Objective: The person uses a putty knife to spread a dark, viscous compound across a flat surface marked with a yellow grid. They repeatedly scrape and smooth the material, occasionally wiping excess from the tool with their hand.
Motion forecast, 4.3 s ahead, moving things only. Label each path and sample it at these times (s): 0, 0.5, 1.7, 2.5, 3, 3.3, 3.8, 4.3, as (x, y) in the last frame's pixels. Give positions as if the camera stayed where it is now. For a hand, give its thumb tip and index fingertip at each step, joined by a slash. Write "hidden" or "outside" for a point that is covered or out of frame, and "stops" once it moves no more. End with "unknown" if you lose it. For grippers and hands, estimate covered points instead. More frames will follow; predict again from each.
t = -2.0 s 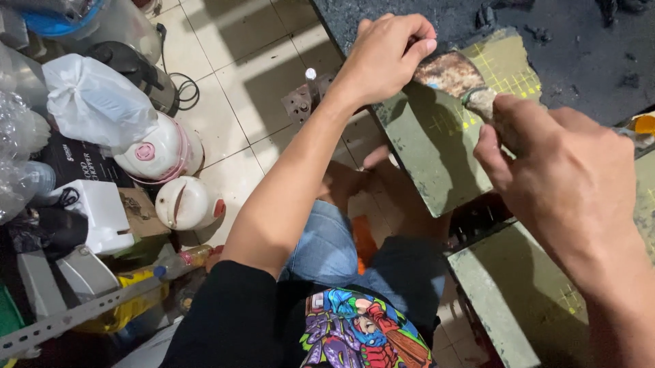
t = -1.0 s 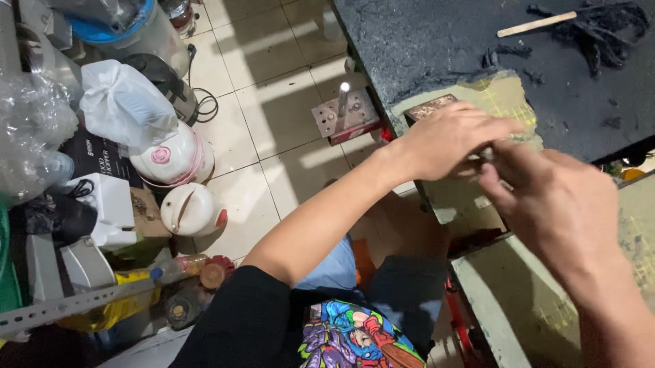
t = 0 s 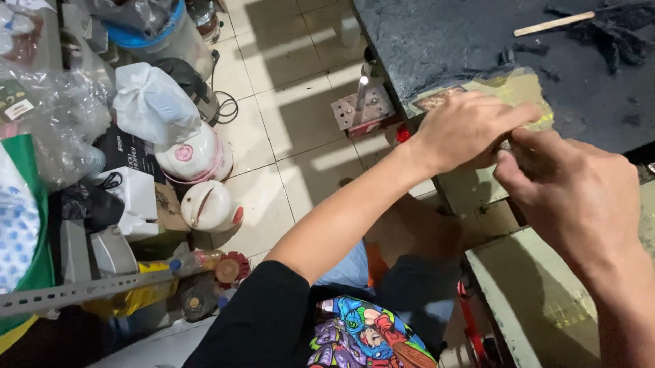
rusty putty knife with paint-crusted handle: (487, 139) (474, 139) (469, 132) (467, 156) (460, 152) (457, 143) (464, 159) (459, 152)
left hand: (501, 126)/(522, 120) (494, 133)/(513, 121) (492, 130)/(513, 109) (489, 143)/(514, 131) (484, 149)/(509, 129) (467, 134)/(501, 120) (480, 145)/(514, 134) (485, 150)/(511, 128)
right hand: (507, 154)/(518, 142) (478, 154)/(497, 140) (481, 149)/(486, 150) (487, 181)/(496, 162) (479, 172)/(490, 157) (471, 164)/(479, 146) (484, 185)/(490, 166) (476, 166)/(484, 150)

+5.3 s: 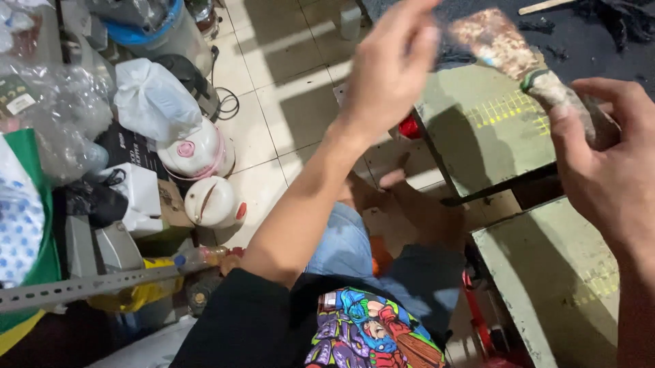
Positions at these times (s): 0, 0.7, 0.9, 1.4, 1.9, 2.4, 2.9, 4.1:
rusty putty knife with paint-crusted handle: (536, 82) (439, 140) (416, 161) (412, 149) (416, 124) (426, 150) (419, 142) (496, 143)
left hand: (427, 30)/outside (420, 201)/(437, 154) (428, 176)/(424, 145) (425, 160)/(424, 138) (444, 153)/(431, 100) (438, 158)/(438, 139) (426, 153)/(434, 133) (401, 81)/(381, 88)
right hand: (559, 108)/(575, 88) (436, 206)/(439, 169) (416, 222)/(412, 189) (408, 202)/(402, 169) (410, 177)/(413, 150) (414, 192)/(417, 171) (402, 177)/(412, 159) (511, 191)/(524, 159)

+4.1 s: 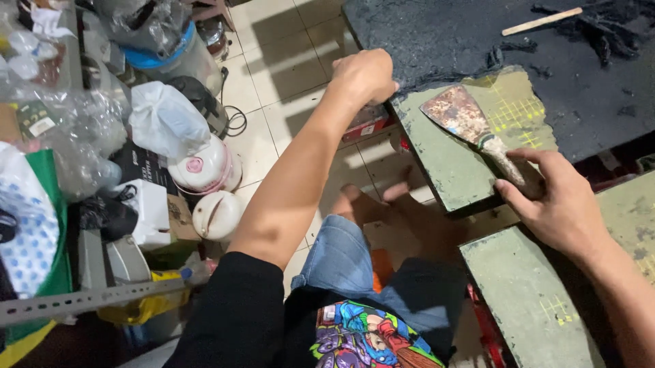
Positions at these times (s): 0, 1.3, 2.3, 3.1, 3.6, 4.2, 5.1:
rusty putty knife with paint-crusted handle: (485, 140) (497, 149) (503, 149) (509, 149) (541, 154) (530, 143) (503, 142)
left hand: (395, 86)/(375, 93) (424, 90)/(429, 94) (468, 76)/(477, 42) (472, 75)/(457, 82) (459, 83)/(450, 83) (478, 91)/(456, 90) (479, 85)/(455, 92)
right hand: (501, 185)/(513, 154) (519, 191)/(524, 165) (525, 193)/(539, 168) (514, 203)/(538, 161) (548, 189)/(573, 163) (523, 171)/(533, 136) (497, 165)/(503, 140)

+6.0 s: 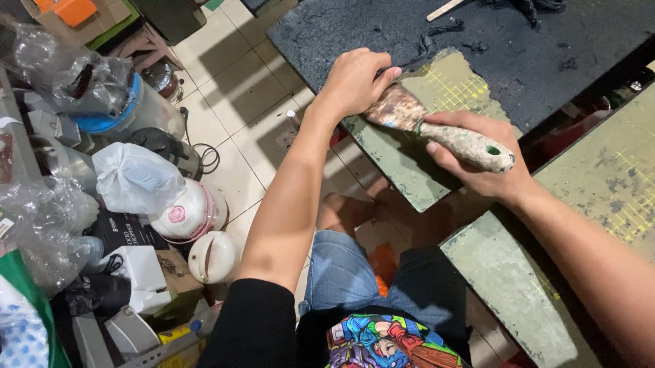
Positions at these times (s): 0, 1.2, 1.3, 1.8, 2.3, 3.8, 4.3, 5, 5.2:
rusty putty knife with paint-crusted handle: (427, 129) (420, 136) (436, 121) (436, 121) (432, 125) (418, 129) (433, 116) (431, 115) (422, 131)
left hand: (397, 70)/(374, 81) (398, 67)/(373, 82) (398, 69)/(377, 85) (414, 85)/(373, 79) (392, 82)/(390, 71) (392, 70)/(386, 79) stops
right hand: (431, 147)/(427, 124) (422, 156)/(419, 130) (435, 142)/(435, 114) (432, 140)/(434, 112) (428, 146)/(429, 120) (420, 154)/(419, 121) (427, 140)/(429, 109) (430, 136)/(430, 106) (422, 157)/(421, 122)

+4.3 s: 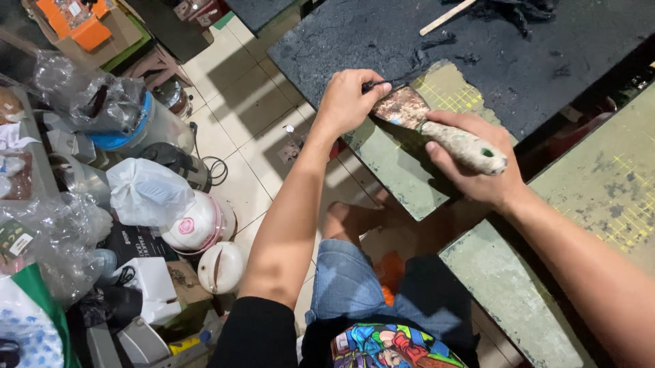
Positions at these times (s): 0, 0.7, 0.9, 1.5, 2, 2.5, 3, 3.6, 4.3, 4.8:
rusty putty knife with paint-crusted handle: (429, 128) (428, 127) (419, 142) (429, 128) (421, 137) (427, 132) (423, 137) (417, 141) (436, 127) (432, 133)
right hand: (424, 151)/(425, 121) (427, 147)/(426, 118) (420, 167)/(418, 134) (430, 144)/(427, 119) (422, 161)/(421, 128) (424, 149)/(427, 125) (418, 153)/(422, 129) (411, 161)/(413, 134) (429, 143)/(435, 121) (426, 153)/(432, 124)

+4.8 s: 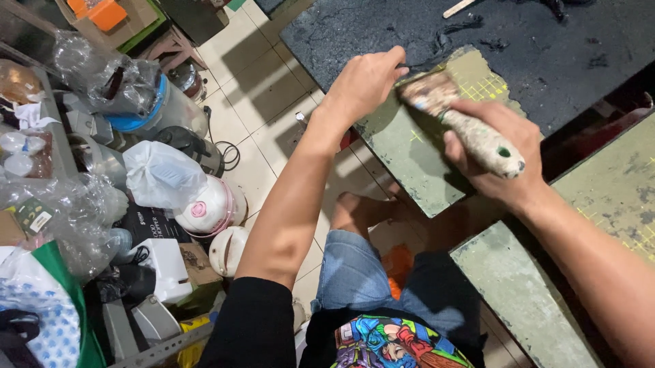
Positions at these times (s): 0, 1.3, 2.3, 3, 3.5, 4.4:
rusty putty knife with paint-crusted handle: (451, 118) (452, 112) (440, 121) (440, 122) (430, 131) (442, 122)
right hand: (444, 138)/(452, 108) (444, 131)/(451, 105) (434, 141)/(440, 114) (438, 145)/(443, 115) (427, 154)/(428, 125) (438, 146)/(444, 116)

